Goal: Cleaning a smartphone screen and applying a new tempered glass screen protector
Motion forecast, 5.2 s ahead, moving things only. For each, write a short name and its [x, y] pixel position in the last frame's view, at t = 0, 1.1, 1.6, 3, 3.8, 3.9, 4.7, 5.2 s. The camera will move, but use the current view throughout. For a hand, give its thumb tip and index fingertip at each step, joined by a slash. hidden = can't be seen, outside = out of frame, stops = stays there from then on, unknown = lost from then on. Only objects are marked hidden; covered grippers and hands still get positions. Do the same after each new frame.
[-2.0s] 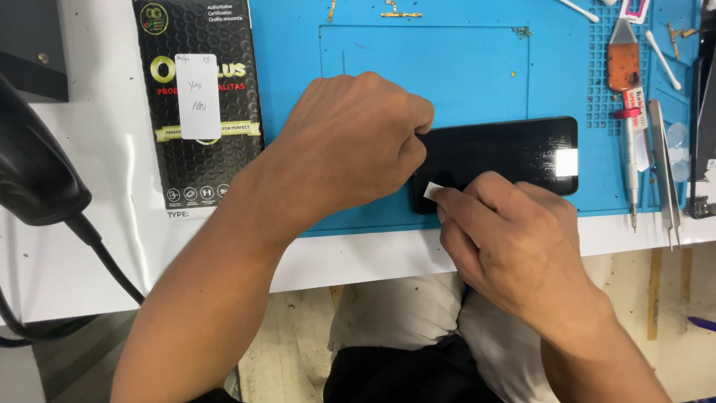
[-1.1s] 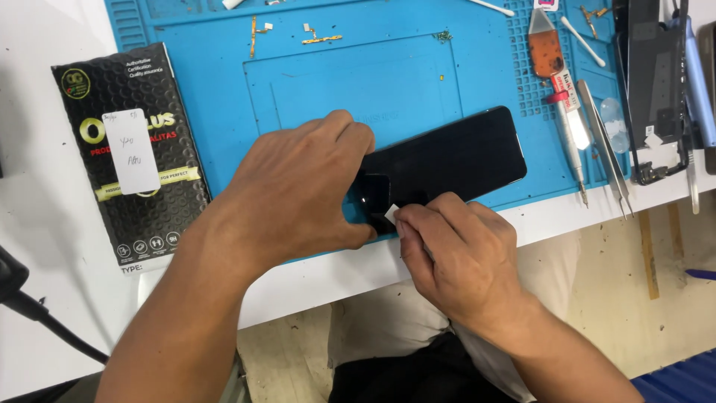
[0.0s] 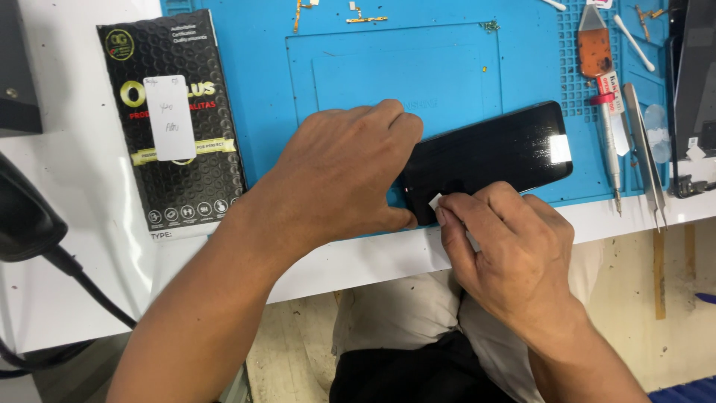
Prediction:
small white cleaning wipe: [436, 203] [490, 186] [449, 201] [537, 173] [444, 201] [483, 187] [539, 165] [428, 193]
left hand: [408, 217]/[391, 160] [409, 221]/[393, 159] [402, 214]/[399, 151] [402, 214]/[395, 156] [400, 217]/[400, 148] [400, 218]/[400, 147] [402, 217]/[401, 146] [396, 215]/[394, 158]
right hand: [452, 203]/[447, 200] [501, 184]/[499, 196] [458, 204]/[459, 215] [546, 170]/[548, 188] [449, 203]/[455, 211] [486, 191]/[489, 192] [550, 164]/[552, 180] [436, 192]/[441, 202]

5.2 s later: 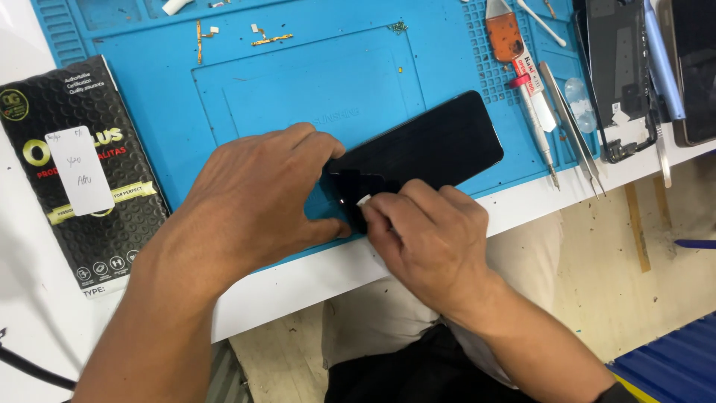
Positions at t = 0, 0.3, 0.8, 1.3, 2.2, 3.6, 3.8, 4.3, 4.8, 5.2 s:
small white cleaning wipe: [364, 201] [481, 146] [464, 143] [347, 196] [486, 130] [399, 179] [361, 188] [429, 146] [485, 126] [373, 168]
right hand: [371, 199]/[378, 208] [489, 144]/[493, 157] [475, 141]/[473, 152] [358, 191]/[365, 205] [495, 129]/[500, 145] [407, 180]/[410, 186] [370, 184]/[377, 198] [435, 145]/[438, 150] [494, 122]/[497, 135] [380, 166]/[387, 179]

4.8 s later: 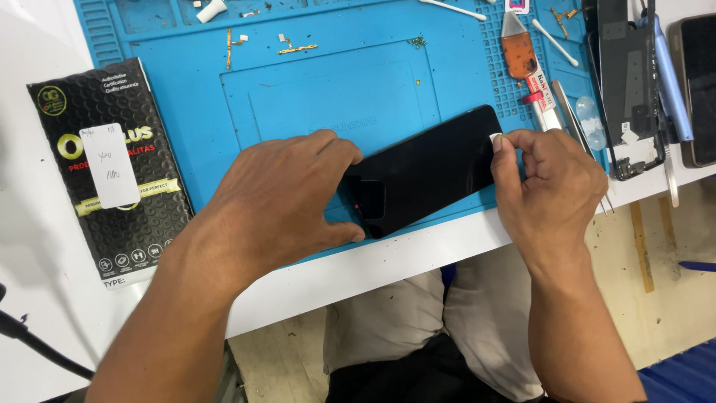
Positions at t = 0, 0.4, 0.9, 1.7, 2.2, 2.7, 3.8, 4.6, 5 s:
small white cleaning wipe: [496, 139] [387, 175] [411, 161] [493, 121] [365, 182] [359, 195] [442, 136] [473, 117] [486, 113]
left hand: [355, 234]/[346, 175] [354, 232]/[345, 180] [358, 237]/[352, 168] [357, 233]/[343, 178] [360, 231]/[338, 187] [355, 222]/[338, 188] [361, 236]/[349, 178] [362, 205]/[337, 141] [366, 198]/[338, 145]
right hand: [505, 135]/[507, 148] [394, 172]/[400, 186] [417, 162]/[420, 165] [502, 120]/[506, 131] [373, 179]/[381, 191] [372, 193]/[375, 206] [451, 137]/[454, 143] [481, 116]/[486, 122] [496, 113]/[500, 121]

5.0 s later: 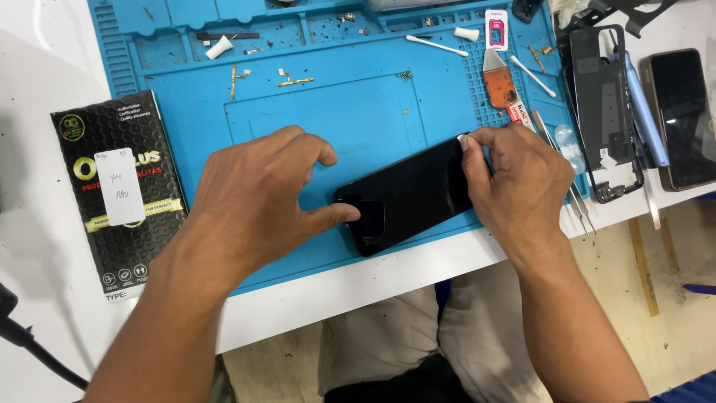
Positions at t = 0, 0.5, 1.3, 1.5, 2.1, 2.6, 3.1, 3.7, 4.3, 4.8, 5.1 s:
small white cleaning wipe: [462, 139] [478, 160] [477, 190] [481, 184] [484, 185] [478, 187] stops
black-rimmed glass screen protector: hidden hidden outside outside outside outside [369, 31] [421, 174] [438, 264] [430, 290] [423, 292]
black printed ESD backing sheet: hidden hidden outside outside outside outside [369, 31] [421, 174] [438, 264] [430, 290] [423, 292]
left hand: [349, 217]/[323, 167] [347, 194]/[318, 160] outside outside outside outside [364, 87]/[317, 114] [427, 216]/[410, 225] [343, 259]/[344, 274] [334, 284]/[342, 288] [327, 290]/[346, 279]
right hand: [472, 139]/[476, 146] [490, 161]/[490, 169] [487, 191]/[485, 190] [489, 188]/[486, 184] [505, 187]/[489, 176] [488, 189]/[493, 187] [532, 179]/[531, 153] [447, 251]/[457, 157] [472, 307]/[450, 238] [469, 345]/[440, 256] [462, 342]/[438, 257]

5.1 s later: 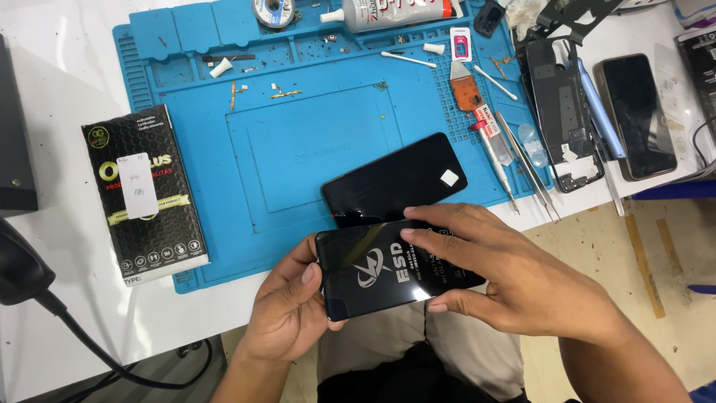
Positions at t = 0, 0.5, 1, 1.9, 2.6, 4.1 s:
black-rimmed glass screen protector: [399, 266] [402, 270] [407, 273] [424, 297] [437, 256] [468, 185]
black printed ESD backing sheet: [399, 266] [404, 271] [413, 274] [435, 298] [441, 289] [177, 77]
left hand: [317, 268]/[334, 261] [313, 273]/[334, 253] [320, 277]/[344, 251] [368, 292]/[355, 304] [395, 324]/[381, 335] [170, 86]/[171, 116]
right hand: [432, 307]/[408, 233] [437, 310]/[414, 236] [448, 311]/[428, 237] [475, 334]/[435, 248] [474, 303]/[450, 220] [483, 243]/[506, 163]

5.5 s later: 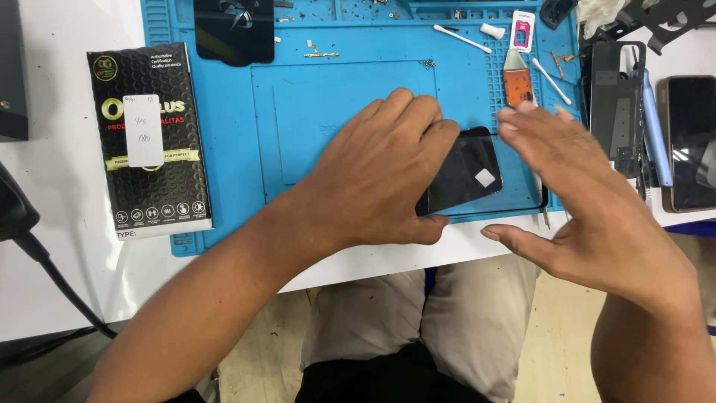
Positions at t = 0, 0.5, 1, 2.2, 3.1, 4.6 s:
small white cleaning wipe: [484, 177] [484, 179] [484, 176] [372, 228] [433, 212] hidden
black-rimmed glass screen protector: [464, 176] [462, 124] [459, 130] [458, 131] [453, 128] [446, 134]
left hand: [437, 224]/[435, 151] [432, 179]/[422, 86] [430, 184]/[416, 100] [436, 185]/[414, 106] [432, 182]/[410, 100] [424, 183]/[404, 109]
right hand: [488, 235]/[500, 131] [499, 185]/[499, 172] [491, 177]/[494, 172] [383, 228]/[387, 228] [449, 219]/[443, 224] [437, 203]/[437, 201]

